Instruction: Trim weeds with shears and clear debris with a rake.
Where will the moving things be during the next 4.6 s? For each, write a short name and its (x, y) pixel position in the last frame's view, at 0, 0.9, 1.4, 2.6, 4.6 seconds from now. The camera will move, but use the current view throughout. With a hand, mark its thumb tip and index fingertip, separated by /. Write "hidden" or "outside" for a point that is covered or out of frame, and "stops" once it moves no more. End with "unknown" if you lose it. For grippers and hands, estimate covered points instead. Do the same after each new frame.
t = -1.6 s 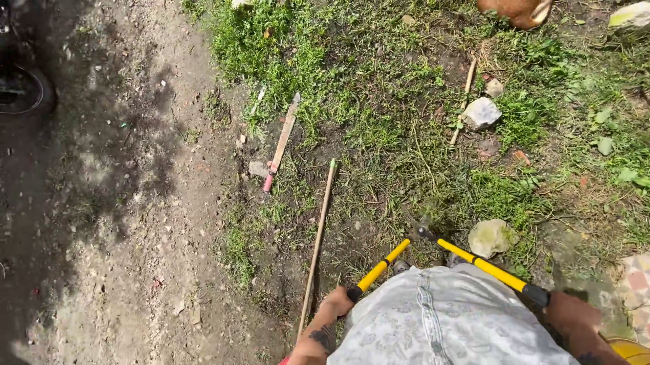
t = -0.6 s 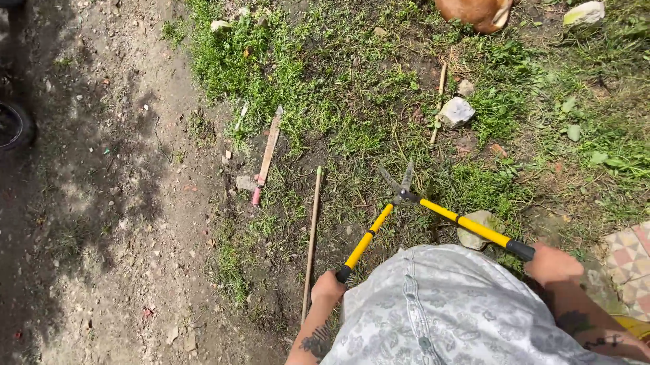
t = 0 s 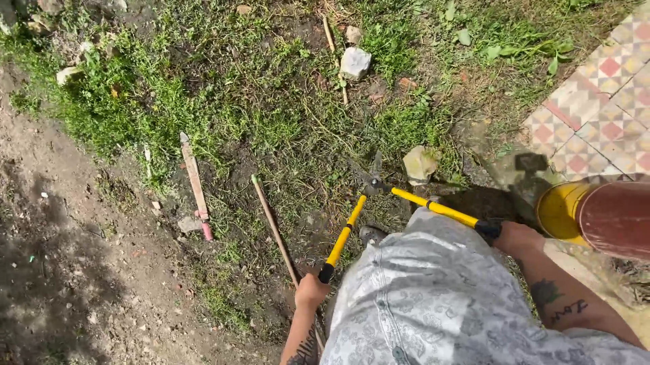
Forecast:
yellow-handled hedge shears: (375, 191) (357, 107) (317, 118) (319, 122) (329, 122)
mossy yellow-green rock: (420, 164) (420, 164) (420, 164) (421, 181) hidden
left hand: (326, 286)/(320, 276) (362, 203)/(353, 203) (364, 173)/(357, 175) (382, 171)/(376, 175) (401, 159)/(399, 163)
right hand: (494, 242)/(501, 230) (464, 135)/(469, 124) (423, 154)/(424, 166) (408, 164)/(431, 171) (406, 131)/(410, 127)

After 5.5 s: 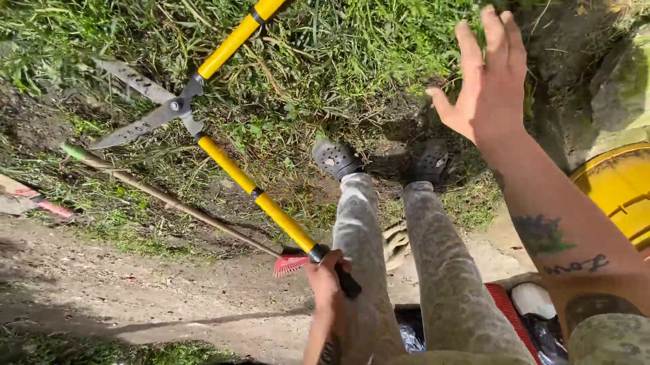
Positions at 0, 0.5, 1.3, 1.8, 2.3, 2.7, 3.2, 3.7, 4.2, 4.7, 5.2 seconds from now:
yellow-handled hedge shears: (189, 107) (290, 151) (380, 205) (355, 213) (338, 162) (329, 94) (303, 96) (334, 142) (367, 112) (359, 131) (376, 123)
left hand: (337, 254)/(329, 253) outside/(305, 361) (232, 341)/(233, 324) (216, 320)/(216, 306) (239, 277)/(233, 277) (234, 222)/(231, 215) (208, 211)/(204, 209) (299, 224)/(287, 221) (292, 221)/(282, 217) (313, 201)/(304, 198) (296, 206)/(288, 196)
right hand: (437, 87)/(468, 26) (379, 85)/(389, 19) (531, 218)/(537, 207) (484, 310)/(494, 305) (428, 285)/(439, 281) (412, 229)/(427, 225) (370, 210)/(380, 209) (352, 235)/(360, 234) (445, 220)/(457, 207) (400, 210)/(408, 207) (449, 207)/(464, 194)

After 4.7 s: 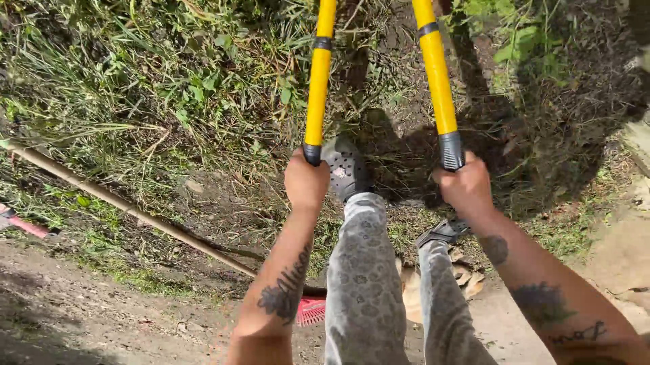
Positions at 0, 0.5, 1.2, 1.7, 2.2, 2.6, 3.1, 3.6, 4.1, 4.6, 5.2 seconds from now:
yellow-handled hedge shears: (375, 56) (397, 44) (390, 47) (383, 62) (421, 67) (415, 92) (447, 86) (430, 85) (452, 140) (344, 286) (221, 295)
left hand: (320, 164)/(309, 161) (300, 174)/(289, 164) (306, 187)/(297, 177) (354, 225)/(339, 211) (311, 229)/(301, 219) (344, 194)/(332, 182) (341, 260)/(334, 246) (360, 185)/(346, 177) (374, 293)/(362, 278) (432, 363)/(418, 350) (349, 344)/(334, 332)
right hand: (446, 172)/(457, 166) (521, 164)/(540, 145) (508, 181)/(524, 165) (441, 232)/(452, 220) (529, 243)/(547, 228) (428, 221)/(441, 216) (545, 280)/(564, 263) (460, 195)/(475, 185) (542, 299)/(557, 287) (554, 301)/(566, 278) (441, 307)/(455, 290)

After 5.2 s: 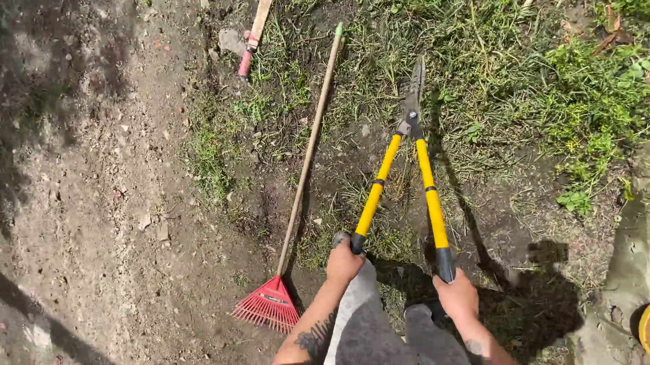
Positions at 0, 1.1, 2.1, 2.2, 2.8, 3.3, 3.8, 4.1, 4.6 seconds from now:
yellow-handled hedge shears: (410, 134) outside outside stops
machete with a pink-red handle: (256, 30) (256, 30) outside outside outside (621, 90) outside outside outside
left hand: (360, 257)/(351, 246) (255, 102)/(252, 100) (279, 70)/(273, 69) (290, 71)/(288, 74) (402, 141)/(393, 125) (416, 166)/(421, 156) (457, 135)/(460, 133) (452, 139)/(453, 140) (522, 148)/(524, 143)
right hand: (436, 280)/(448, 279) (311, 126)/(308, 119) (311, 117)/(318, 110) (309, 115)/(319, 114) (391, 127)/(403, 137) (502, 197)/(492, 211) outside (554, 206)/(528, 225) outside

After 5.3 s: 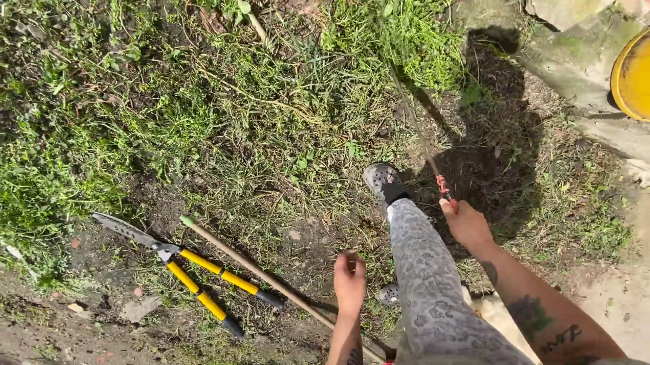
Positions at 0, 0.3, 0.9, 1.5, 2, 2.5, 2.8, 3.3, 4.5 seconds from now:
machete with a pink-red handle: (421, 137) (413, 80) (399, 107) (428, 179) (432, 131) (395, 131) (422, 161) (426, 113) (443, 143)
left hand: (358, 263)/(355, 255) (354, 268)/(351, 259) (356, 262)/(353, 257) (360, 264)/(355, 256) (349, 271)/(346, 264) (360, 281)/(357, 273) (353, 284)/(350, 278) stops
right hand: (441, 202)/(452, 210) (438, 137)/(458, 139) (439, 191)/(451, 193) (462, 240)/(474, 239) (455, 206)/(471, 211) (415, 189)/(427, 192) (443, 220)/(455, 231) (445, 157)/(461, 161) (475, 224)/(487, 234)

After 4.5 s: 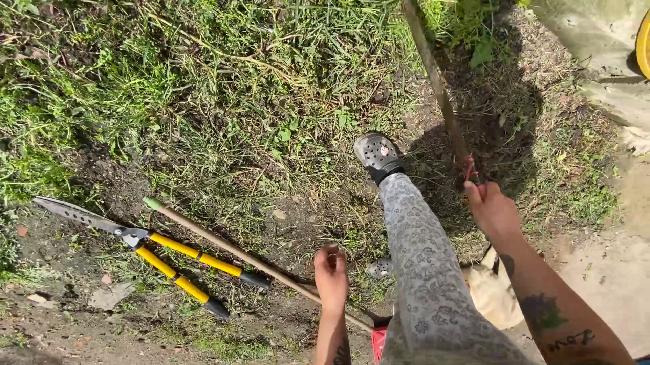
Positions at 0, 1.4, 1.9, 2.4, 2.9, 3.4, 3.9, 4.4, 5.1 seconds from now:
machete with a pink-red handle: (440, 91) (285, 79) (313, 163) (356, 267) outside outside (276, 354) (269, 331) outside
left hand: (342, 254)/(337, 247) (334, 292)/(329, 287) (339, 318)/(333, 314) outside outside outside outside outside outside
right hand: (471, 183)/(483, 193) (291, 123)/(306, 106) (366, 233)/(378, 231) (410, 307)/(401, 285) outside outside (287, 352)/(287, 342) (305, 330)/(299, 312) outside

